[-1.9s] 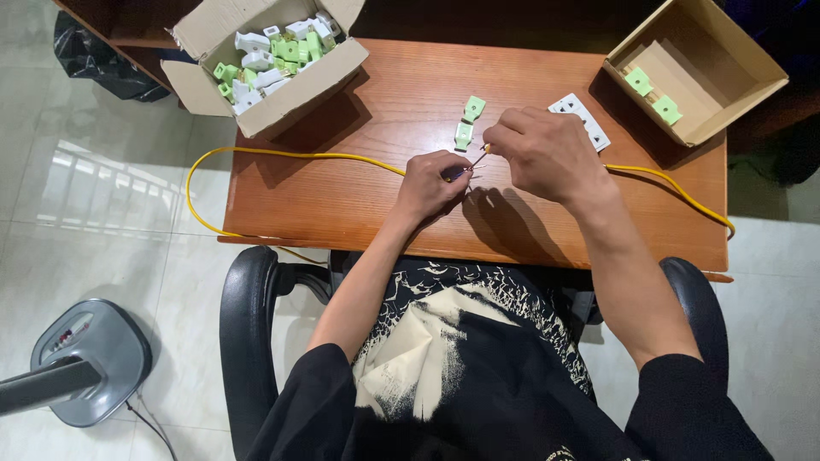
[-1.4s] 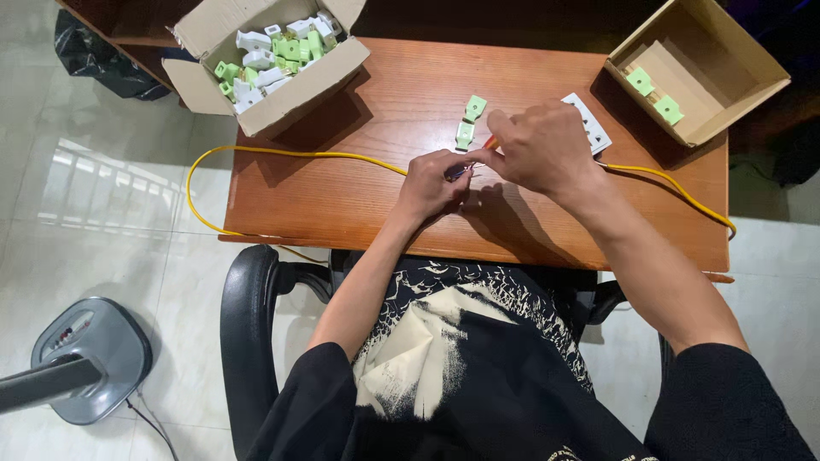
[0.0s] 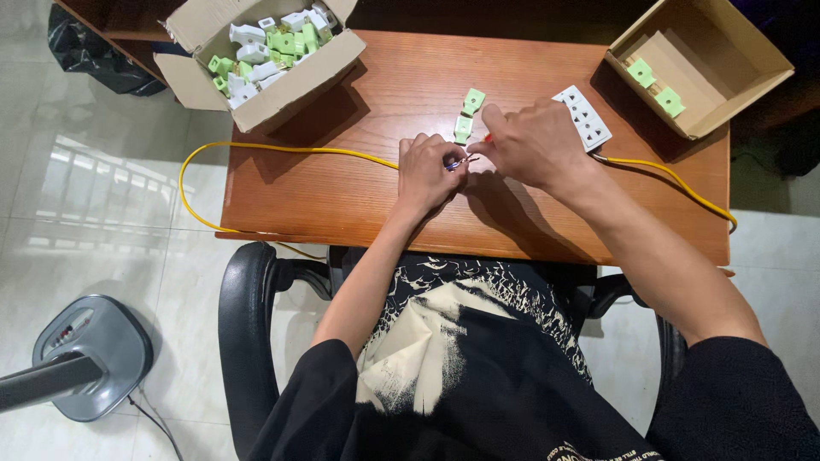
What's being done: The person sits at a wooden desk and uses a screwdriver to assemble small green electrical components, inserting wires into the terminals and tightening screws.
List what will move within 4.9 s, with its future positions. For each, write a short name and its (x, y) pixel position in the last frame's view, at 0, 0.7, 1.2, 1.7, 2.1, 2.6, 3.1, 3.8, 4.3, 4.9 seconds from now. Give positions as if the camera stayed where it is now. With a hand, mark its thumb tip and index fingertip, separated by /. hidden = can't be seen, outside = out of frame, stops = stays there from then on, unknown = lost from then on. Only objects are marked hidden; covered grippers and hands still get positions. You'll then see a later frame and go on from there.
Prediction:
yellow-handled screwdriver: (487, 141) (484, 144) (479, 149) (481, 147) (481, 151) (478, 146) (478, 142) (477, 147) (480, 148) (506, 137)
right hand: (476, 144)/(501, 128) (476, 152)/(494, 136) (481, 162)/(484, 140) (478, 150)/(490, 132) (469, 155)/(485, 136) (460, 148)/(484, 133) (464, 142)/(490, 127) (472, 145)/(485, 134) (477, 146)/(494, 134) (491, 141)/(518, 131)

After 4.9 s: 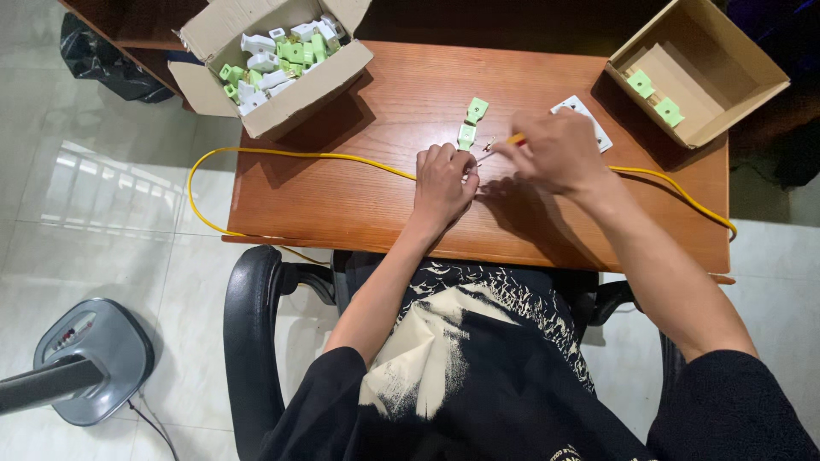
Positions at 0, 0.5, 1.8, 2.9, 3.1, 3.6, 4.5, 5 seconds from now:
yellow-handled screwdriver: (510, 142) (534, 134) (531, 129) stops
small metal plug pin: (470, 169) (471, 170) (464, 161) (463, 148) (464, 150) (463, 148) (465, 150) (466, 154)
small metal plug pin: (488, 146) (488, 146) (488, 146) (483, 152) (482, 153) (473, 165) stops
left hand: (473, 173)/(470, 169) (459, 185)/(460, 165) (462, 176)/(466, 166) (457, 160)/(458, 158) (458, 160)/(460, 157) (458, 162)/(461, 158) (461, 166)/(465, 158) (468, 174)/(463, 167)
right hand: (494, 148)/(520, 138) (538, 137)/(547, 135) (470, 175)/(468, 171) (497, 149)/(495, 147) (491, 159)/(483, 150) (480, 170)/(474, 156) (478, 160)/(475, 152) (469, 163)/(470, 156)

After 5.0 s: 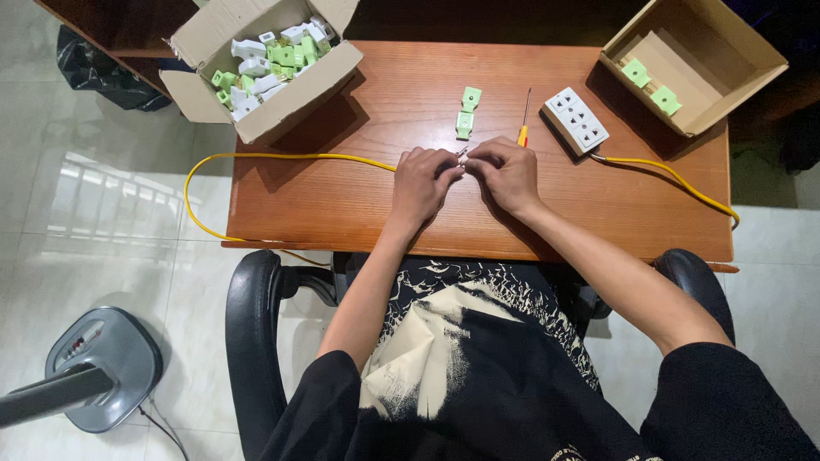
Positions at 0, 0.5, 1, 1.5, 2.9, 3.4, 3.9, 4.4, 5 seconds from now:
right hand: (465, 160)/(465, 153) (472, 166)/(466, 163) (465, 165)/(466, 155) (469, 165)/(471, 159) (469, 162)/(465, 163) (468, 169)/(473, 157) (473, 163)/(477, 161) (477, 159)/(484, 172) (479, 162)/(483, 168)

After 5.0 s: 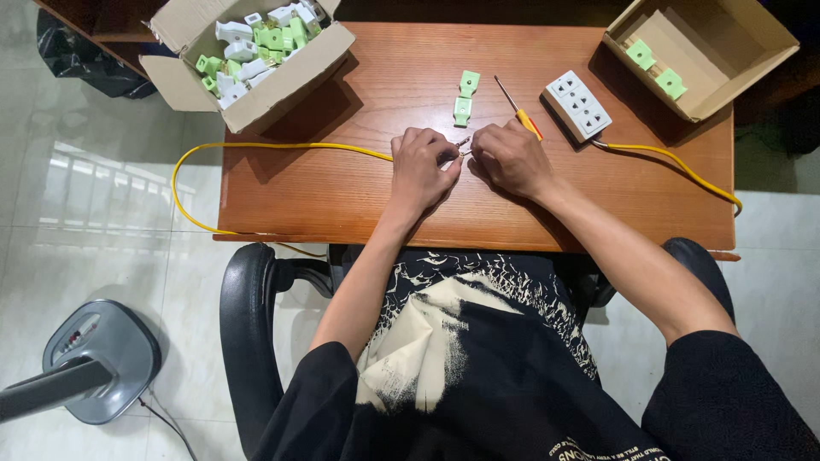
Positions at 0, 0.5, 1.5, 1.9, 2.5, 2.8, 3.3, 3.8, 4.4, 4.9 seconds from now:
yellow-handled screwdriver: (519, 113) (519, 113) (515, 107) (523, 103) (475, 135) (473, 135) (471, 140) (468, 141) (477, 135) (478, 132)
right hand: (477, 150)/(481, 156) (484, 151)/(478, 146) (511, 125)/(517, 113) (532, 116)/(531, 98) (486, 123)/(488, 132) (486, 122)/(487, 130) (483, 123)/(485, 133) (472, 131)/(485, 133) (466, 140)/(489, 125) (467, 139)/(492, 120)

